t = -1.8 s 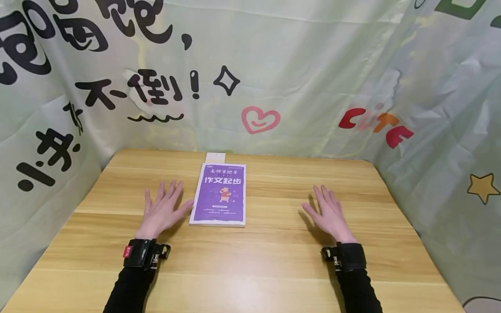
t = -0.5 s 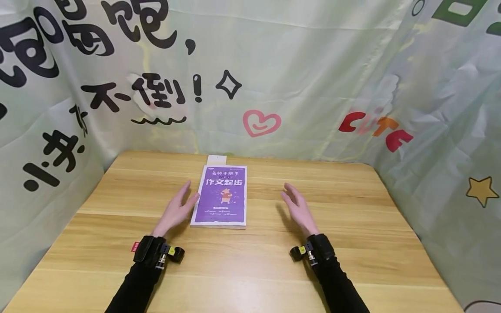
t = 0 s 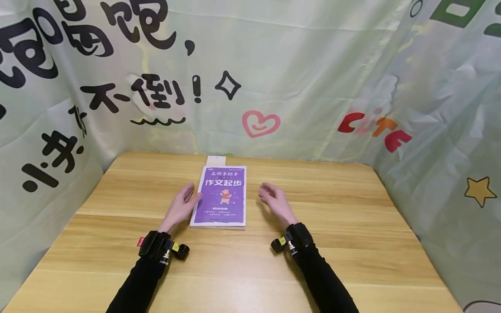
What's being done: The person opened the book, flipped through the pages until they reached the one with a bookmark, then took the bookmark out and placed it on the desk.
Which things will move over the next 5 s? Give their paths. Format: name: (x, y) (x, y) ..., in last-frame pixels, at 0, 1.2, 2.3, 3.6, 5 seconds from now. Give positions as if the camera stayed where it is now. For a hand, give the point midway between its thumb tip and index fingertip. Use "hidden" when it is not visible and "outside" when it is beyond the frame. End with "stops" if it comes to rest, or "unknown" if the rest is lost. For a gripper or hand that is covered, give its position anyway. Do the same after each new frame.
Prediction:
purple paperback book: (221, 197) (221, 197) (237, 205) (259, 219) (262, 222)
left hand: (199, 189) (204, 192) (219, 201) (240, 216) (247, 227)
right hand: (265, 187) (248, 189) (264, 198) (288, 213) (290, 217)

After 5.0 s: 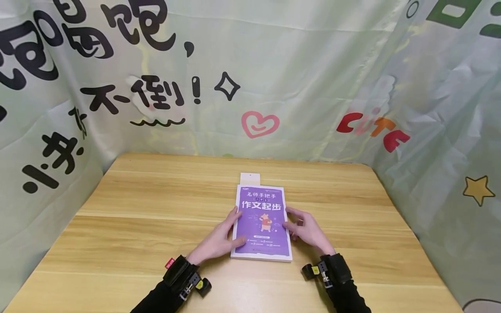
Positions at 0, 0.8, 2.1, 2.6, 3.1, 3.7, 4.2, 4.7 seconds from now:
purple paperback book: (261, 222) (262, 221) (261, 218) (260, 219) (258, 220) (257, 218) (248, 217) (242, 217)
left hand: (247, 227) (257, 246) (257, 237) (257, 229) (255, 225) (241, 228) (224, 223) (231, 227)
right hand: (290, 217) (289, 216) (290, 207) (279, 209) (261, 213) (245, 221) (240, 232) (245, 243)

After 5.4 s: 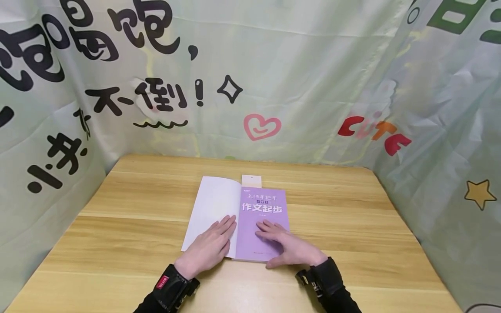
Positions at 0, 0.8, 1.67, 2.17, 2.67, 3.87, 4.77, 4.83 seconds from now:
right hand: (264, 252) (270, 255) (276, 248) (275, 235) (281, 218) (263, 211) (246, 220) (245, 221)

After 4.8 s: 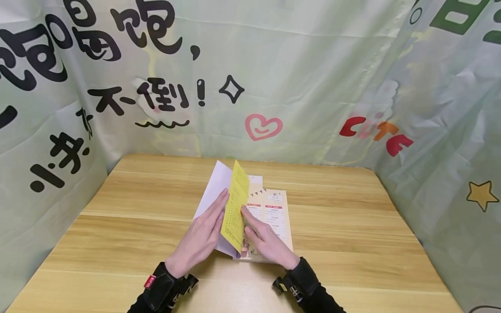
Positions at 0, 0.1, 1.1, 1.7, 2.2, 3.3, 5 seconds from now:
left hand: (230, 207) (230, 207) (228, 228) (236, 233) (239, 234) (245, 241) unknown
right hand: (247, 220) (246, 221) (240, 238) (248, 242) (257, 251) (266, 257) (275, 259)

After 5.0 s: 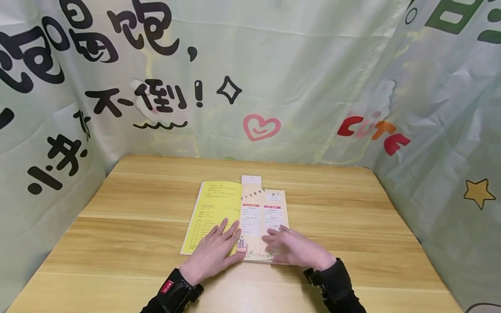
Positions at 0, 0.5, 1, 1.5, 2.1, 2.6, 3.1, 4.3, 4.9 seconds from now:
right hand: (274, 259) (278, 248) (276, 238) (276, 227) (270, 216) (268, 213) (257, 220) (245, 246) (262, 252)

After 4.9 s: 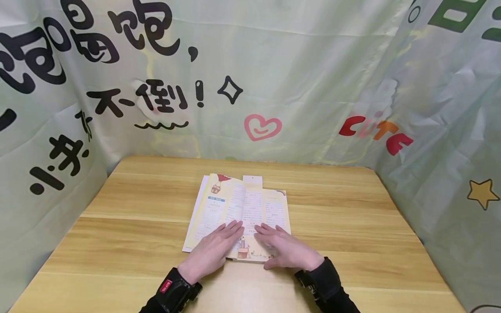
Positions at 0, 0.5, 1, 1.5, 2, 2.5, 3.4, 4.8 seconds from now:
left hand: (236, 240) (247, 244) (248, 251) (248, 252) (249, 252) (249, 253) (251, 248) (242, 222)
right hand: (263, 253) (265, 255) (268, 257) (270, 258) (276, 252) (277, 242) (275, 222) (252, 224)

